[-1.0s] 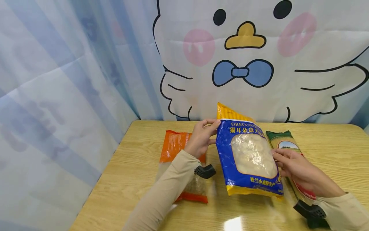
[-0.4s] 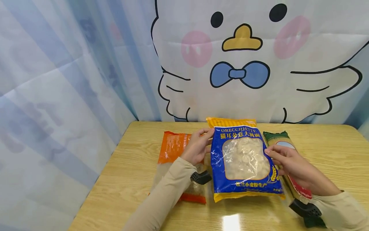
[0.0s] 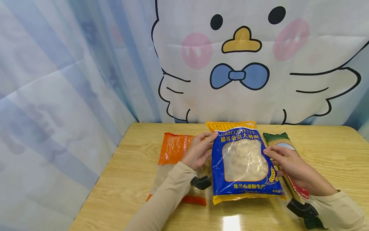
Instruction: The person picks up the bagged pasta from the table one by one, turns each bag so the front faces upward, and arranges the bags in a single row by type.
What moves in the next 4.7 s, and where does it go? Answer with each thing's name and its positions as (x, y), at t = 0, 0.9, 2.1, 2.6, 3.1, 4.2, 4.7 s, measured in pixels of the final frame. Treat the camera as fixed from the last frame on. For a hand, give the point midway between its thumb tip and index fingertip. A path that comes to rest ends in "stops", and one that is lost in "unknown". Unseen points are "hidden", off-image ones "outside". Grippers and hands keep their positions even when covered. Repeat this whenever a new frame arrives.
blue and yellow orecchiette pasta bag: (243, 160) (247, 164) (254, 168) (254, 175) (255, 175) (252, 175) (252, 175)
left hand: (217, 132) (217, 140) (222, 141) (224, 147) (224, 149) (220, 148) (212, 145)

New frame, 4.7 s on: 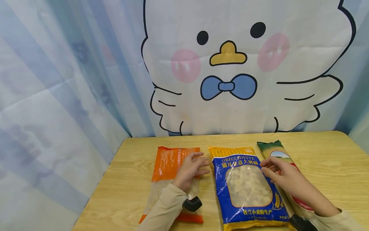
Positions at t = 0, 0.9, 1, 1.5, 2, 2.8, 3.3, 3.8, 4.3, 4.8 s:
left hand: (206, 155) (180, 153) (178, 153) (170, 155) (166, 156) (154, 154) (157, 157) stops
right hand: (260, 167) (227, 170) (223, 171) (214, 174) (207, 177) (198, 186) (197, 187) (198, 190) (198, 185) (195, 172)

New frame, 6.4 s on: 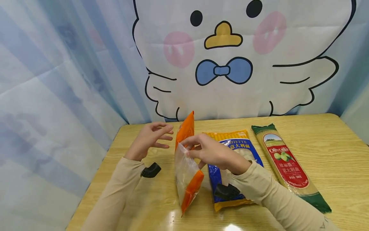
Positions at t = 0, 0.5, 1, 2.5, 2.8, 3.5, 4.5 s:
orange and clear pasta bag: (187, 162) (186, 162) (185, 160) (171, 133) (168, 134) (163, 132) (169, 141)
left hand: (174, 127) (184, 131) (182, 132) (163, 114) (161, 114) (145, 114) (147, 127)
right hand: (184, 149) (182, 149) (178, 150) (184, 137) (181, 139) (183, 141) (190, 140)

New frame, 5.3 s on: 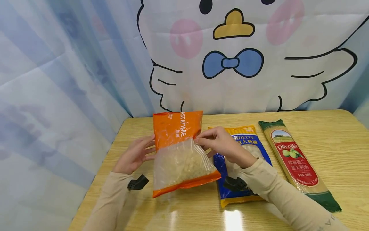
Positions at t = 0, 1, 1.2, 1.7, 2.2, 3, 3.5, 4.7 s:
orange and clear pasta bag: (180, 151) (182, 154) (181, 154) (181, 155) (179, 158) (176, 164) stops
left hand: (159, 136) (161, 140) (161, 140) (160, 140) (158, 140) (157, 145) (157, 148) (153, 148)
right hand: (196, 141) (201, 141) (202, 141) (204, 143) (203, 146) (199, 155) (197, 158) (203, 155)

